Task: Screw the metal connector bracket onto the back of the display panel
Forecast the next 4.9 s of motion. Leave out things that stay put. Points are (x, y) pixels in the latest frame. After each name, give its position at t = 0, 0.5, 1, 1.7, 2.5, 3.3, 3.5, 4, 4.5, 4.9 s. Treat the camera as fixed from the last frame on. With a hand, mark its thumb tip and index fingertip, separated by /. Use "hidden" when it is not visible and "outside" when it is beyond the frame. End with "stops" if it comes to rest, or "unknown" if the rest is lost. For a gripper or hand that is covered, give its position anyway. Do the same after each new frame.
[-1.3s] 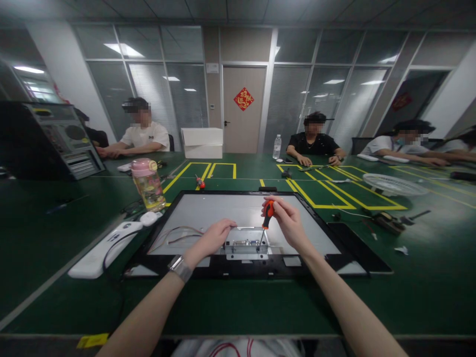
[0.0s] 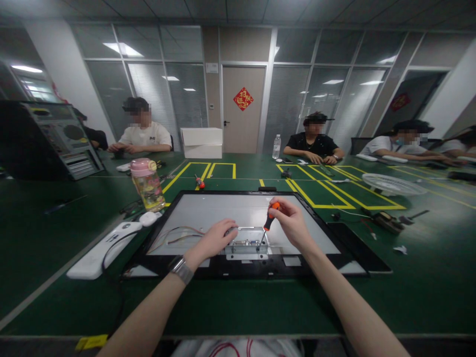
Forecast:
right hand: (268, 210)/(270, 205) (273, 205)/(265, 197) (274, 204)/(265, 197) (276, 204)/(268, 198) (272, 208)/(268, 204) (270, 208)/(268, 204) (276, 204)/(269, 200) (275, 203)/(267, 196) (275, 203)/(266, 195) (274, 205)/(272, 204)

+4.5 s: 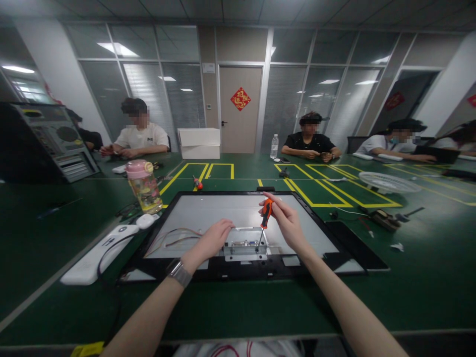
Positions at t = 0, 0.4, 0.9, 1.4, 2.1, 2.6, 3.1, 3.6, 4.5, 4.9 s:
right hand: (273, 204)/(264, 195) (272, 205)/(270, 204) (274, 205)/(270, 205) (274, 205)/(269, 202) (276, 203)/(269, 203) (274, 203)/(266, 197) (271, 206)/(269, 201) (269, 210)/(271, 205) (273, 204)/(266, 200) (274, 206)/(270, 204)

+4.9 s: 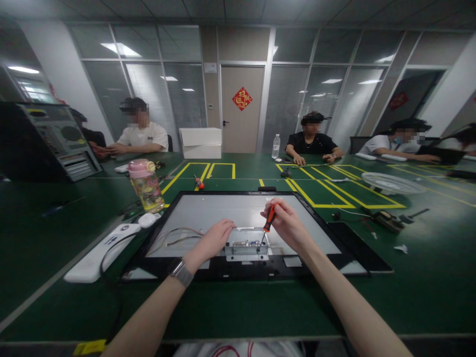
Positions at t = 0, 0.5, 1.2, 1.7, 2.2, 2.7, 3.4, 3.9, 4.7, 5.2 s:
right hand: (275, 206)/(272, 205) (276, 205)/(273, 204) (277, 202)/(269, 201) (275, 205)/(268, 198) (275, 206)/(273, 203) (278, 201)/(271, 201) (277, 201)/(269, 196) (267, 212)/(264, 197) (276, 203)/(267, 200) (270, 208)/(266, 200)

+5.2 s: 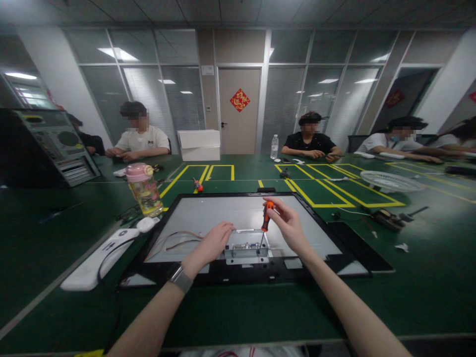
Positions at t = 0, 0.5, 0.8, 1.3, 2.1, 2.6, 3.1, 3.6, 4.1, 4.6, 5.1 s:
right hand: (269, 210)/(265, 201) (272, 208)/(268, 205) (275, 207)/(270, 206) (271, 207)/(266, 201) (273, 207)/(266, 200) (270, 209)/(264, 203) (271, 207)/(266, 198) (274, 204)/(267, 200) (273, 207)/(267, 205) (275, 205)/(268, 206) (277, 203)/(270, 203)

